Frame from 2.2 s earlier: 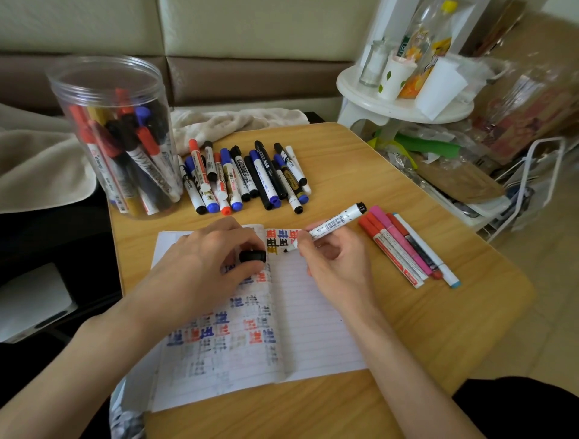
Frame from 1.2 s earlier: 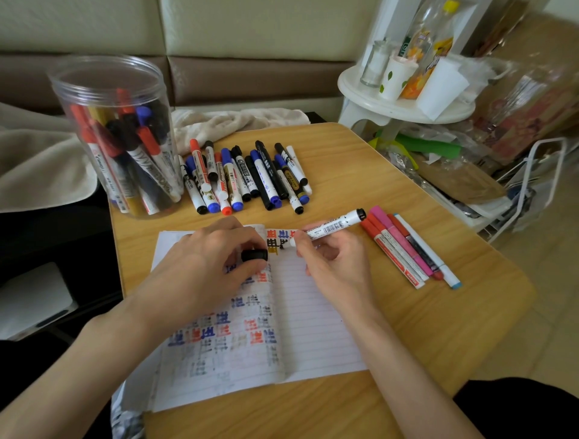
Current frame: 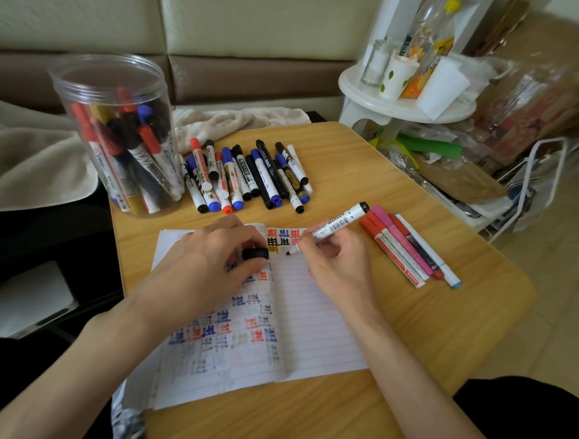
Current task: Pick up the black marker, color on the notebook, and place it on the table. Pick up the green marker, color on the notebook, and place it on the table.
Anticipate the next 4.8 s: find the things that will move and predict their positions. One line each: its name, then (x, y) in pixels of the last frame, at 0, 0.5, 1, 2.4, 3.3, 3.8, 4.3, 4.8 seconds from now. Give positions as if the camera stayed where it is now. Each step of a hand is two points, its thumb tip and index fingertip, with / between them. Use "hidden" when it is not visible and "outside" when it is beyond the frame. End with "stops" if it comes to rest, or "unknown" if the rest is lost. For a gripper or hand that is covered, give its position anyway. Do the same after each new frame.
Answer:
black-capped whiteboard marker: (333, 226) (354, 221) (343, 228) (404, 239) (415, 236) (406, 247) (398, 258) (398, 258)
white marker with green band: (292, 163) (292, 163) (292, 163) (292, 163) (292, 163) (292, 163) (305, 156) (315, 204)
black marker cap: (255, 253) (267, 245) (267, 240) (288, 222) hidden hidden hidden hidden
black marker cap: (280, 148) (280, 148) (280, 148) (280, 148) (280, 148) (280, 148) (288, 149) (269, 211)
left hand: (265, 262)/(271, 247) (278, 252)/(281, 236) (280, 247)/(283, 232) (298, 233)/(304, 213) (288, 218)/(296, 204) (272, 202)/(282, 192) (267, 201)/(277, 189) (285, 212)/(290, 185)
right hand: (301, 236)/(301, 243) (310, 233)/(309, 229) (323, 226)/(316, 218) (327, 256)/(335, 250) (340, 234)/(349, 223) (302, 177)/(314, 171) (319, 160)/(323, 161) (369, 191)/(358, 194)

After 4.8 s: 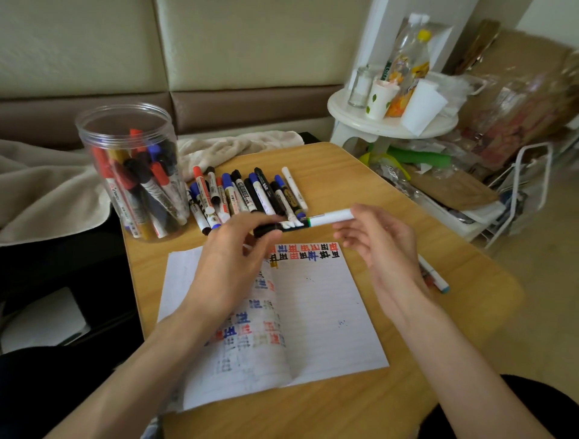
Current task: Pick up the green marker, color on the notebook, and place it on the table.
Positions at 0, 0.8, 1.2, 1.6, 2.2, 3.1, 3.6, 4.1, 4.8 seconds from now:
white marker with green band: (308, 222) (365, 221) (343, 229) (326, 236) stops
black marker cap: (266, 230) (259, 249) (256, 258) (250, 256) stops
left hand: (280, 231)/(284, 206) (288, 244)/(283, 265) (269, 263)/(274, 256) (265, 261)/(268, 254) (267, 260)/(270, 256) (263, 255)/(268, 247) stops
right hand: (355, 208)/(345, 211) (348, 225)/(340, 220) (321, 233)/(318, 235) (297, 247)/(299, 247) (295, 250)/(298, 249) (291, 254)/(294, 250) (298, 250)/(300, 246) (294, 255)/(294, 252) (298, 251)/(299, 248)

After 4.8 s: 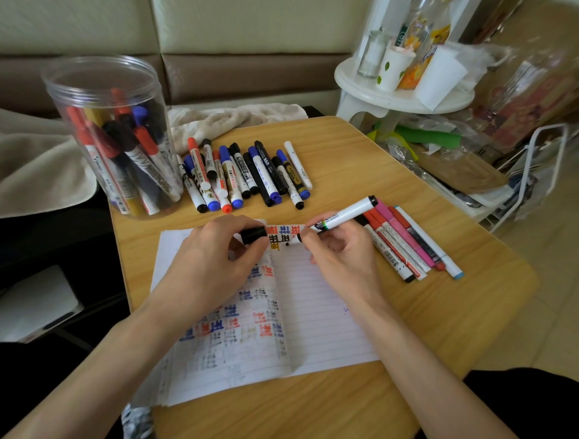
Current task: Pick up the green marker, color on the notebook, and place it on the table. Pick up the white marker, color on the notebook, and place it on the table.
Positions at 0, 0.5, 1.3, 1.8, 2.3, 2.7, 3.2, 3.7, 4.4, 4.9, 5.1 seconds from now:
white marker with green band: (333, 220) (335, 221) (343, 224) (331, 226) (342, 230) (379, 232) (412, 235) (375, 254) stops
all-white marker: (299, 165) (299, 165) (299, 165) (299, 165) (299, 165) (299, 165) (299, 165) (299, 165) (299, 165) (328, 156) (328, 167)
black marker cap: (253, 234) (264, 238) (273, 230) (263, 227) (264, 228) (312, 209) (352, 217) stops
white marker cap: (289, 147) (289, 147) (289, 147) (289, 147) (289, 147) (289, 147) (289, 147) (289, 147) (289, 147) (298, 153) (289, 168)
left hand: (266, 237)/(271, 228) (271, 244)/(273, 227) (284, 236)/(287, 222) (271, 231)/(280, 220) (269, 232)/(282, 220) (299, 226)/(300, 179) (293, 225)/(302, 202) (280, 246)/(291, 214) (252, 245)/(275, 216) (266, 256)/(284, 224) (281, 254)/(277, 195)
right hand: (302, 232)/(303, 229) (301, 236)/(302, 233) (313, 229)/(308, 221) (340, 235)/(335, 220) (335, 240)/(332, 225) (343, 247)/(354, 251) (364, 245)/(383, 234) (324, 211)/(335, 198) (306, 173)/(316, 175) (357, 157)/(362, 155) (370, 161)/(370, 160)

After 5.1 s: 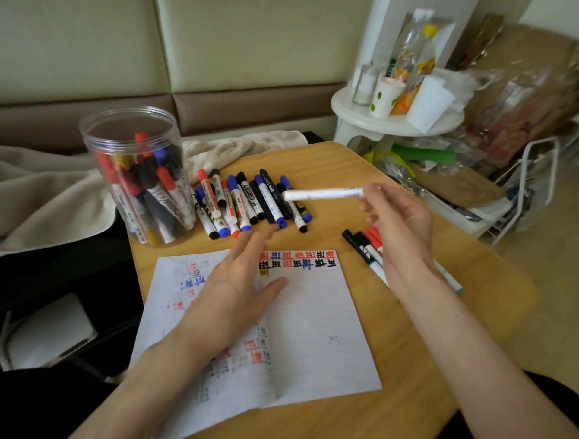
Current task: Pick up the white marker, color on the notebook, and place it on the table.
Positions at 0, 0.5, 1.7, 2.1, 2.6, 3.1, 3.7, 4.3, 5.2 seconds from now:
all-white marker: (329, 194) (323, 243) (313, 244) (371, 226) (323, 239) (315, 243) stops
white marker cap: (293, 196) (278, 260) (269, 262) (243, 261) (251, 280) stops
left hand: (289, 277)/(283, 222) (291, 262)/(287, 275) (284, 262)/(289, 266) (254, 263)/(258, 269) (263, 289)/(267, 275) (261, 286)/(264, 271) stops
right hand: (367, 188)/(367, 186) (306, 247)/(302, 249) (301, 245)/(296, 247) (352, 227)/(348, 225) (298, 246)/(298, 251) (289, 250)/(289, 256) (289, 252)/(289, 256) (292, 253)/(293, 259) (288, 252)/(288, 256)

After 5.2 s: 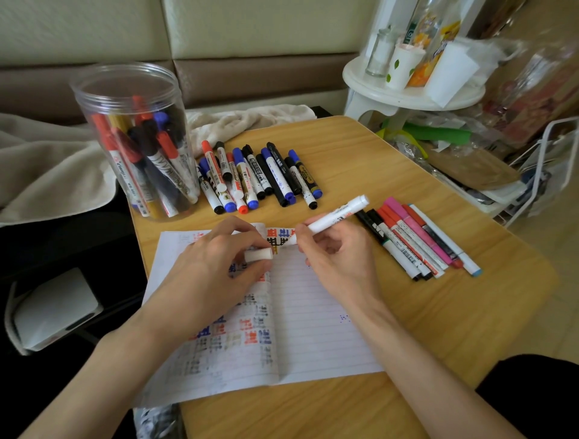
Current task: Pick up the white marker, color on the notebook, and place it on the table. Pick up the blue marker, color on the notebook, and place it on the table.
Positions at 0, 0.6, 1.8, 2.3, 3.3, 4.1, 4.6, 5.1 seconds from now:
all-white marker: (327, 220) (330, 221) (344, 223) (340, 229) (373, 239) (489, 229) (492, 223) (483, 240)
white marker cap: (258, 255) (258, 255) (269, 250) (263, 236) (294, 237) (431, 213) (429, 210) (426, 211)
left hand: (270, 261)/(274, 246) (270, 261)/(273, 247) (280, 253)/(283, 243) (274, 242)/(285, 228) (306, 242)/(315, 225) (379, 316)/(370, 237) (377, 307)/(367, 238) (315, 253)/(316, 214)
right hand: (298, 228)/(298, 233) (301, 230)/(301, 237) (304, 233)/(305, 236) (333, 228)/(324, 229) (343, 251)/(337, 240) (465, 231)/(463, 228) (413, 222)/(429, 212) (333, 215)/(345, 199)

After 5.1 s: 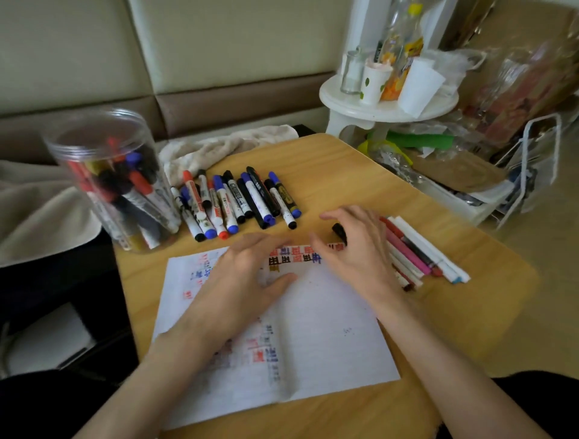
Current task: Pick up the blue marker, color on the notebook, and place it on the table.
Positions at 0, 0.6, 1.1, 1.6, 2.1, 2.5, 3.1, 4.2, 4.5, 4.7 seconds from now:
blue marker with black and gold barrel: (285, 195) (285, 195) (331, 196) (328, 240) (332, 237) (378, 220) (324, 235) (319, 240) stops
blue marker cap: (274, 178) (274, 178) (297, 211) (283, 254) (286, 251) (267, 270) (271, 295) stops
left hand: (293, 274)/(292, 235) (272, 268)/(270, 232) (279, 267)/(272, 213) (292, 259)/(294, 246) (283, 249)/(281, 266) (272, 278)/(278, 267) (279, 304)/(287, 280) stops
right hand: (311, 234)/(322, 217) (291, 205)/(303, 205) (364, 174)/(366, 170) (306, 241)/(305, 249) (310, 237)/(307, 256) (356, 219)/(353, 226) (299, 240)/(305, 259) (293, 247)/(294, 258) (297, 245)/(301, 261) (293, 248)/(296, 261)

